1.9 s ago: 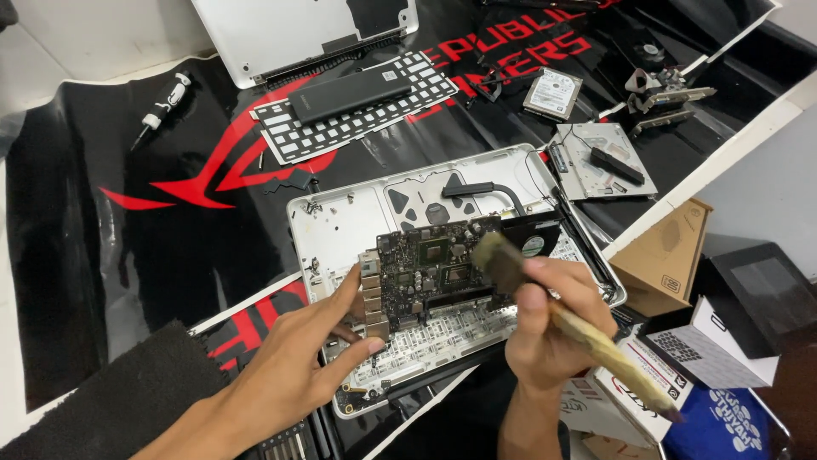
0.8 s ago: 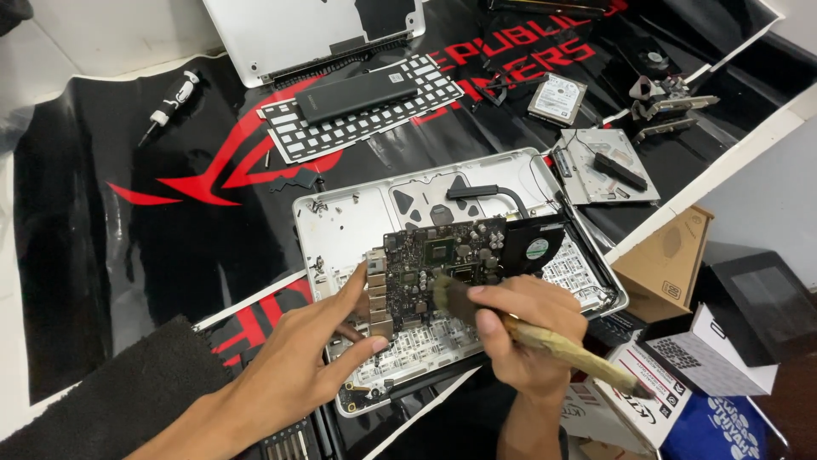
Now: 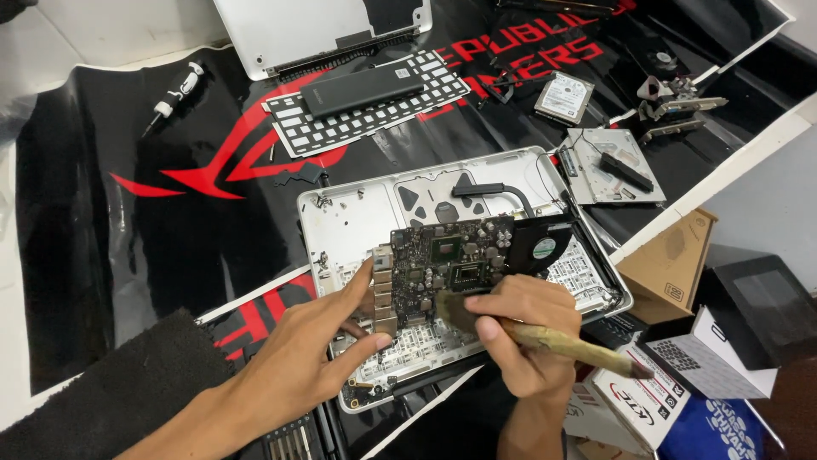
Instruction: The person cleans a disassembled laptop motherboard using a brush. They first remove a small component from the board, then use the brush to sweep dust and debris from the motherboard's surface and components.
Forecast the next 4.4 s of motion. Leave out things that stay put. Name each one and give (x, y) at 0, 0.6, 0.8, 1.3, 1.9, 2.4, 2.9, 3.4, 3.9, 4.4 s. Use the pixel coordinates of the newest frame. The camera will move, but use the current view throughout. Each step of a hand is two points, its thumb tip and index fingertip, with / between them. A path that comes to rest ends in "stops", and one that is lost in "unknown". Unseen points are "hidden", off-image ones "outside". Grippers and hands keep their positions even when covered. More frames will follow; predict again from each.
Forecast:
wooden-handled paintbrush: (539, 337) (567, 332) (542, 331) (476, 374) (551, 366) (613, 349) (609, 346) (626, 352) (633, 349) (640, 347)
right hand: (481, 320)/(469, 311) (520, 314)/(514, 283) (489, 308)/(488, 288) (425, 349)/(423, 343) (492, 330)/(492, 319) (570, 315)/(581, 296) (550, 306)/(553, 304) (561, 334)/(575, 309) (566, 329)/(576, 304) (579, 310)/(592, 292)

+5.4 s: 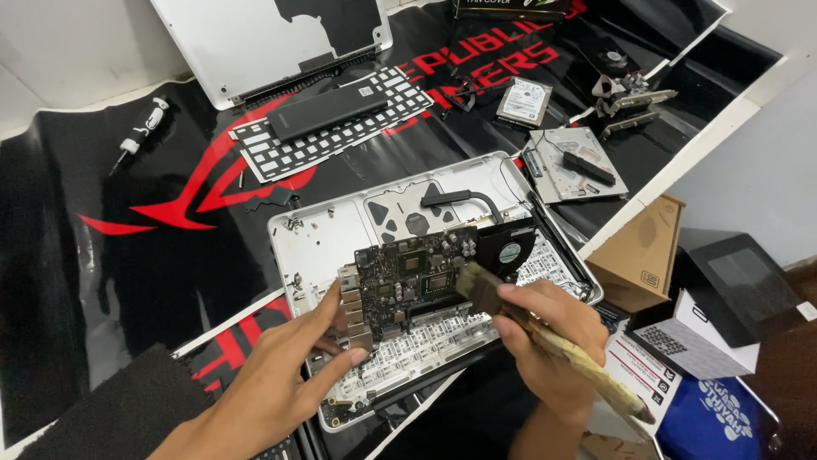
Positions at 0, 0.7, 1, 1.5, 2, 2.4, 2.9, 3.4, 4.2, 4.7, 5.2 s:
wooden-handled paintbrush: (553, 341) (468, 347) (553, 320) (577, 292) (571, 297) (449, 364) (430, 370) (423, 363) (442, 363) (444, 365) (473, 349)
right hand: (497, 314)/(503, 290) (429, 331)/(444, 288) (503, 284)/(520, 256) (531, 260)/(544, 241) (523, 268)/(531, 261) (407, 322)/(417, 311) (399, 341)/(393, 317) (378, 347)/(377, 317) (397, 363)/(388, 337) (396, 359)/(387, 334) (428, 342)/(429, 316)

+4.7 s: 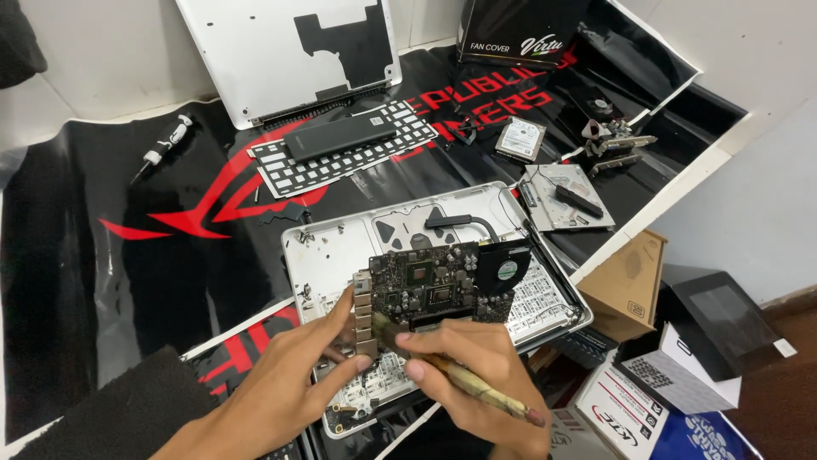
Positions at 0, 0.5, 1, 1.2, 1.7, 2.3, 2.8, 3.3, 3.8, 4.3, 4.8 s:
wooden-handled paintbrush: (453, 371) (479, 358) (494, 360) (485, 363) (466, 381) (467, 372) (550, 360) (556, 354) (527, 348) (536, 335) (466, 369)
right hand: (410, 362)/(399, 341) (437, 350)/(438, 326) (458, 343)/(455, 327) (444, 358)/(440, 333) (423, 373)/(431, 353) (422, 364)/(429, 351) (517, 337)/(523, 339) (514, 323)/(523, 317) (505, 332)/(497, 309) (512, 328)/(510, 307) (452, 353)/(445, 351)

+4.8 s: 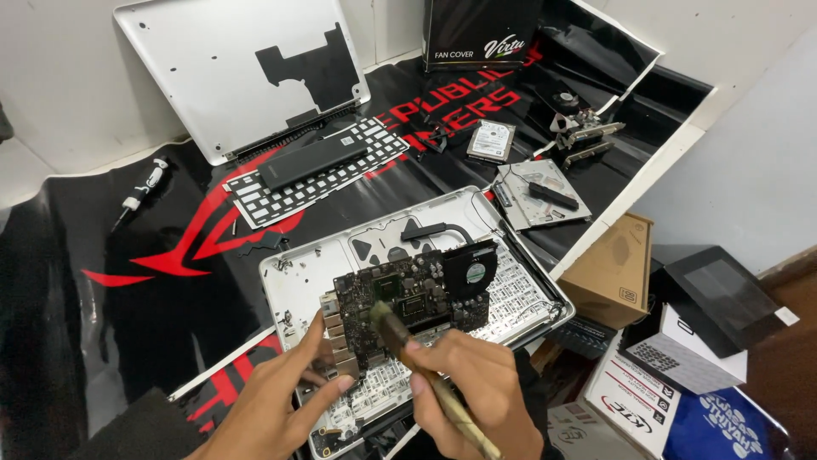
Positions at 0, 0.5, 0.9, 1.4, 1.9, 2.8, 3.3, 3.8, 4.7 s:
wooden-handled paintbrush: (435, 383) (417, 378) (462, 373) (505, 358) (528, 339) (487, 374) (578, 341) (575, 346) (550, 359)
right hand: (421, 369)/(414, 367) (394, 372)/(386, 351) (438, 365)/(427, 355) (483, 346)/(473, 342) (507, 325)/(506, 312) (463, 363)/(454, 359) (551, 328)/(544, 320) (545, 339)/(538, 334) (524, 352)/(515, 342)

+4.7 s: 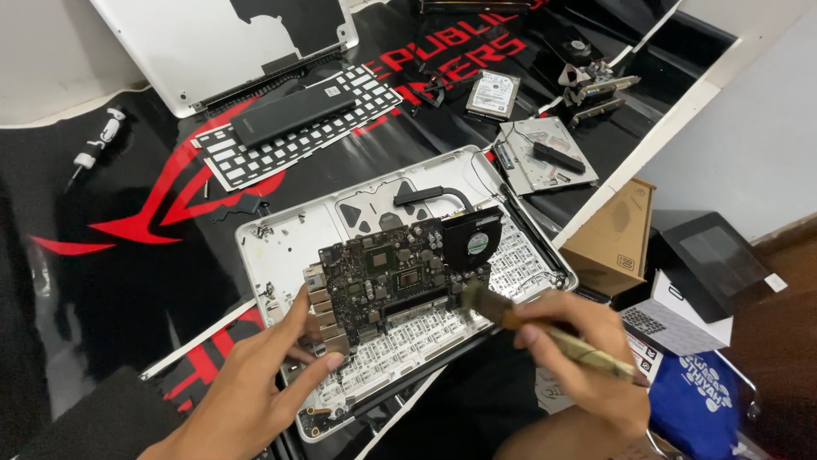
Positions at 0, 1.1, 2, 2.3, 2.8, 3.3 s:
wooden-handled paintbrush: (554, 336) (486, 348) (423, 339) (411, 381) (423, 395) (419, 401)
right hand: (526, 328)/(517, 317) (453, 335)/(450, 320) (402, 334)/(406, 325) (380, 372)/(381, 372) (390, 388)/(399, 394) (383, 394)/(392, 397)

